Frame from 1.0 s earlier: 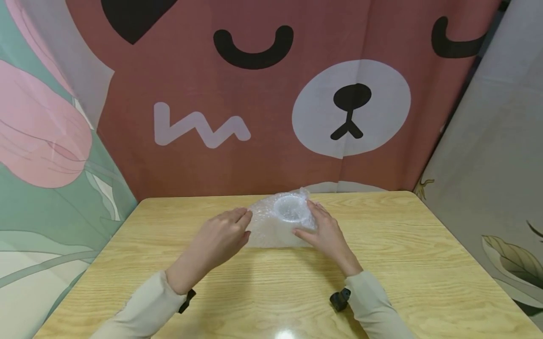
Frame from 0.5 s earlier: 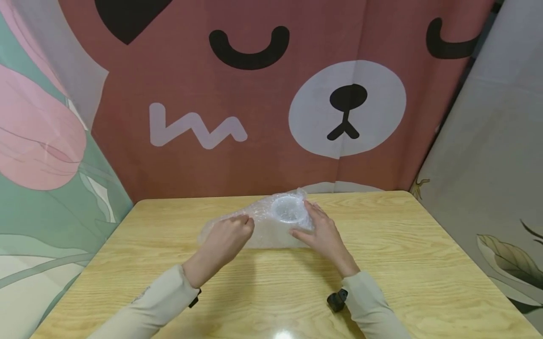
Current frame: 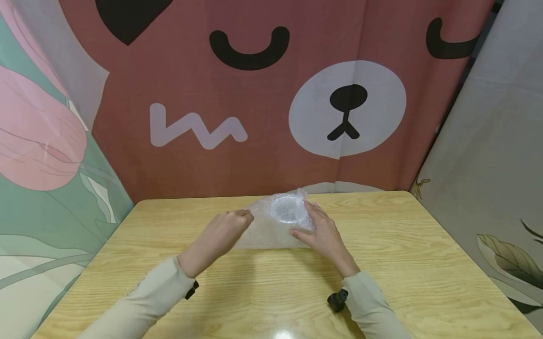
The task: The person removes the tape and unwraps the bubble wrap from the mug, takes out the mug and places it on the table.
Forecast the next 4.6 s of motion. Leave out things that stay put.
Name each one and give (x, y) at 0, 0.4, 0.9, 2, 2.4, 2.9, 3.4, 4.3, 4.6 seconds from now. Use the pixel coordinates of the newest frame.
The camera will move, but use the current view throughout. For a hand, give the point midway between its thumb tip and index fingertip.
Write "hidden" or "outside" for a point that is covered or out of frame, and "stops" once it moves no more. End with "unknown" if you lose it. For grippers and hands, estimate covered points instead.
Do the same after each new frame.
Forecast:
clear bubble wrap sheet: (268, 224) (266, 224) (263, 222) (254, 218) stops
left hand: (246, 223) (249, 213) (248, 201) (228, 185) (221, 185) (217, 188) (213, 195) (209, 206) (204, 204)

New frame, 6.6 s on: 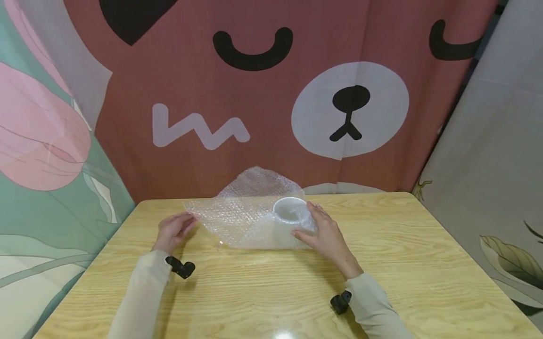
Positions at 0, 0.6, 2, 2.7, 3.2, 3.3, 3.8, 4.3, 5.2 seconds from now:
clear bubble wrap sheet: (254, 213) (254, 212) (257, 211) (258, 209) (259, 209) (259, 209) (261, 209) stops
left hand: (193, 214) (191, 206) (268, 208) (281, 213) stops
right hand: (303, 218) (306, 217) (316, 220) (318, 219) (319, 219) (320, 218) (324, 215) (328, 210) (330, 218)

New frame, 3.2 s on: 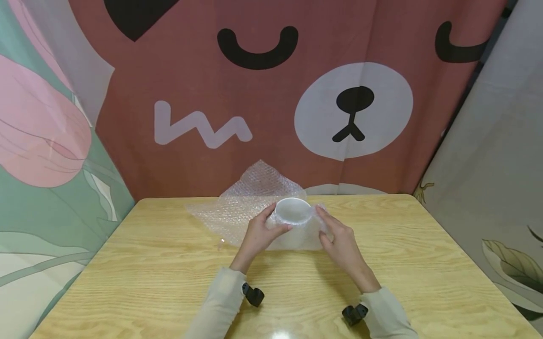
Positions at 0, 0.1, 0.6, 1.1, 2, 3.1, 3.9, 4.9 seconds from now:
clear bubble wrap sheet: (261, 210) (261, 210) (264, 210) (263, 209) (267, 210) (269, 210) (272, 211) (275, 213)
right hand: (322, 220) (323, 220) (327, 216) (331, 211) (333, 220) (351, 209) (368, 216) (373, 236)

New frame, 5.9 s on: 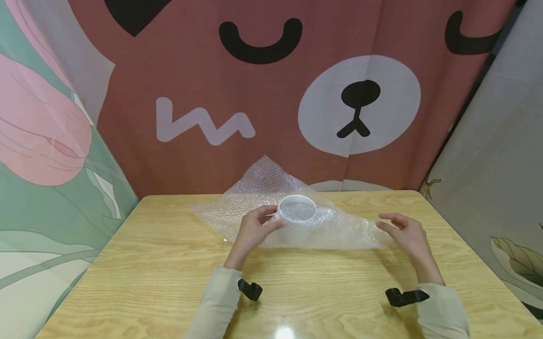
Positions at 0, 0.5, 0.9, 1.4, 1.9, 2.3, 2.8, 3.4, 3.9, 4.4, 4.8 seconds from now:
clear bubble wrap sheet: (279, 211) (280, 210) (279, 211) (280, 212) (281, 213) (280, 214) (281, 216) (283, 219) (285, 222) (288, 227) (291, 232)
left hand: (284, 215) (277, 211) (280, 216) (283, 216) (285, 221) (284, 229) (287, 237) (289, 242) (288, 257) (287, 277) (289, 292)
right hand: (381, 218) (368, 207) (345, 210) (337, 215) (335, 223) (331, 224) (328, 231) (331, 238) (335, 255) (339, 276) (338, 293)

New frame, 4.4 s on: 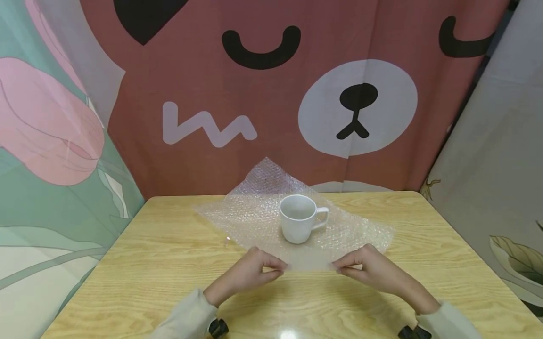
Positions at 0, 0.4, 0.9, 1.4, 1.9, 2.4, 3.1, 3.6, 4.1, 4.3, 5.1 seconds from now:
clear bubble wrap sheet: (288, 225) (291, 231) (292, 234) stops
left hand: (287, 273) (289, 288) (290, 298) (290, 300) (281, 298) (276, 274) (255, 235) (268, 254) (272, 265) (273, 268) (276, 272)
right hand: (337, 272) (336, 289) (335, 298) (334, 302) (337, 303) (328, 284) (341, 205) (329, 201) (323, 207) stops

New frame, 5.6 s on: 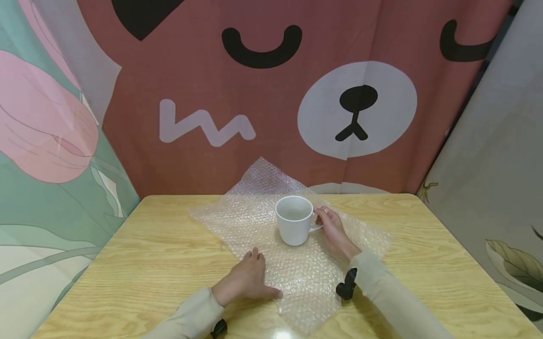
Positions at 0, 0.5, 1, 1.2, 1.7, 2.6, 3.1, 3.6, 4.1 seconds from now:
clear bubble wrap sheet: (288, 237) (282, 236) (274, 235) (271, 233) (268, 231) (262, 226) stops
white mug: (294, 220) (304, 214) (330, 210) (344, 211) (373, 207) (390, 227) (387, 232) (384, 235) (385, 238)
left hand: (273, 275) (272, 274) (271, 277) (268, 280) (265, 282) (264, 280) stops
right hand: (320, 214) (330, 209) (359, 205) (377, 208) (408, 208) (432, 235) (426, 240) (422, 242) (423, 245)

